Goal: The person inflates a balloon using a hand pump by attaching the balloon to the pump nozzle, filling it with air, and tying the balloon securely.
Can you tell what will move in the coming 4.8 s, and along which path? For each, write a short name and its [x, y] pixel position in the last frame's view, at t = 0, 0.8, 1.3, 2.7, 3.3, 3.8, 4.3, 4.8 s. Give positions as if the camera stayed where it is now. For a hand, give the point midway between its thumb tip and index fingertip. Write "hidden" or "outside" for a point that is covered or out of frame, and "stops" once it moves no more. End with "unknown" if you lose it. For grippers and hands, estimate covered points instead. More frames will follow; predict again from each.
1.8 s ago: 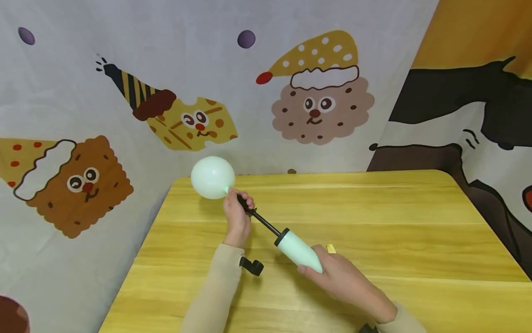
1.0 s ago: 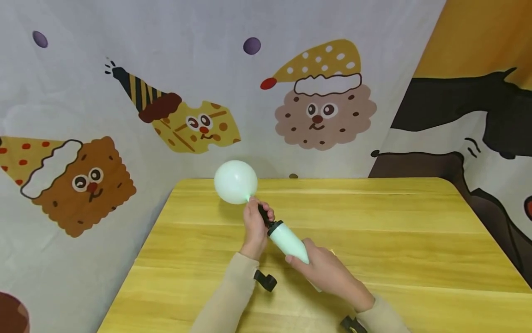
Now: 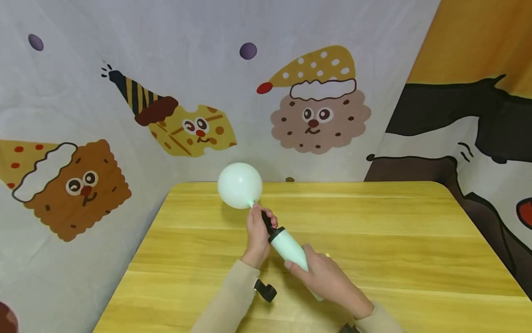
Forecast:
mint green balloon: [239, 186] [222, 183] [232, 188] [210, 188] [231, 189] [214, 188] [216, 192] [228, 188]
left hand: [262, 207] [244, 201] [255, 207] [236, 202] [255, 208] [239, 204] [244, 210] [249, 207]
right hand: [293, 261] [300, 273] [291, 262] [302, 273] [291, 262] [297, 271] [293, 274] [287, 262]

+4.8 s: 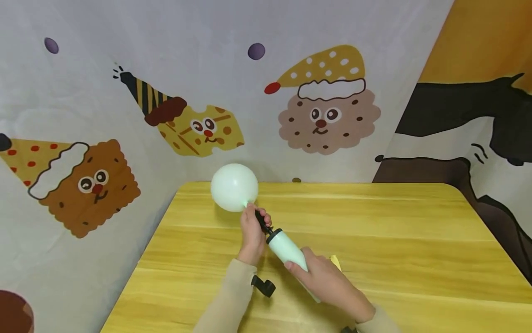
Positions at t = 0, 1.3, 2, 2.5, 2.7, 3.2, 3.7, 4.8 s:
mint green balloon: [234, 188] [223, 186] [239, 193] [241, 194] [239, 194] [234, 192] [235, 176] [264, 179]
mint and black hand pump: [285, 250] [294, 255] [292, 254] [288, 253] [288, 252] [291, 257] [335, 252] [416, 241]
left hand: [255, 207] [247, 204] [261, 212] [263, 214] [261, 213] [253, 209] [257, 202] [266, 214]
right hand: [294, 263] [308, 275] [299, 267] [293, 264] [295, 264] [301, 270] [343, 264] [430, 256]

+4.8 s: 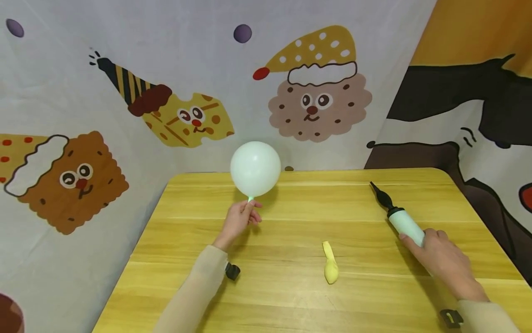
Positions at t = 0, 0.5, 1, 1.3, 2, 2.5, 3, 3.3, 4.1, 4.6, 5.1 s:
mint green balloon: [255, 169] [257, 172] [266, 174] [277, 176] [294, 180] [284, 180] [307, 168] [331, 159] [300, 162] [283, 186] [262, 207]
left hand: [258, 205] [261, 206] [268, 209] [277, 214] [295, 221] [294, 224] [297, 224] [298, 230] [298, 224] [287, 209] [290, 221]
right hand: [419, 240] [416, 233] [364, 223] [328, 217] [291, 214] [287, 217] [296, 202] [312, 189] [302, 199] [298, 217] [287, 231]

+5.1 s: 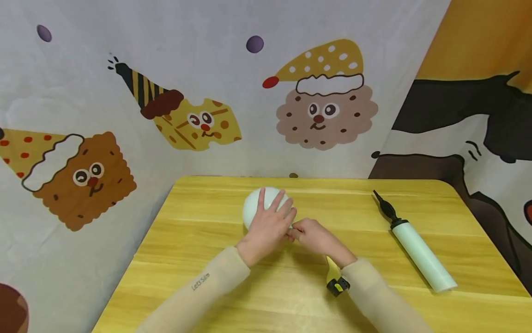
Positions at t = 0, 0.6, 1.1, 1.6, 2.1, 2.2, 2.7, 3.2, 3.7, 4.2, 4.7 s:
mint green balloon: [267, 212] [254, 215] [260, 219] [248, 211] [255, 221] [255, 221] [259, 216] [252, 213] [250, 204] [273, 244] [285, 273]
left hand: [294, 226] [279, 221] [294, 229] [278, 221] [290, 243] [287, 241] [292, 231] [285, 224] [279, 212] [293, 230] [288, 218]
right hand: [291, 236] [296, 239] [302, 237] [300, 233] [304, 245] [302, 245] [297, 234] [313, 237] [319, 244] [312, 195] [298, 194]

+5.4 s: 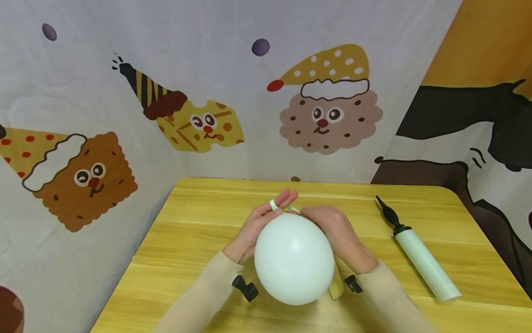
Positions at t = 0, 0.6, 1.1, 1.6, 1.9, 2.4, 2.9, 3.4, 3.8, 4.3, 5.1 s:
mint green balloon: [294, 259] [288, 254] [285, 254] [277, 216] [275, 217] [274, 219] [268, 227] [283, 262] [279, 270] stops
left hand: [290, 203] [301, 221] [302, 221] [304, 222] [303, 218] [302, 220] [293, 221] [302, 232] [300, 236] [301, 241] [300, 241]
right hand: [302, 222] [311, 231] [307, 233] [305, 230] [303, 234] [306, 235] [304, 226] [300, 222] [298, 229] [299, 233] [299, 234]

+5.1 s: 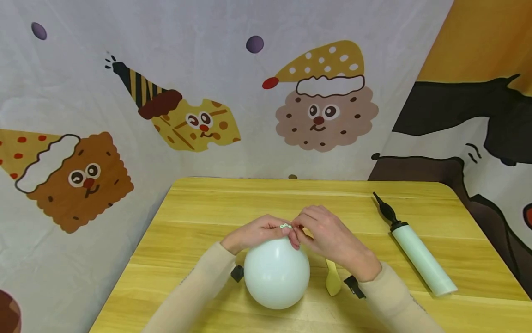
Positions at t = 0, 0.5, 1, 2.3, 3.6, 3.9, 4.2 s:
mint green balloon: [277, 272] [280, 281] [287, 278] [294, 274] [289, 265] stops
left hand: [296, 239] [298, 245] [302, 236] [299, 226] [291, 221] stops
right hand: [296, 232] [305, 241] [305, 236] [308, 236] [300, 221] stops

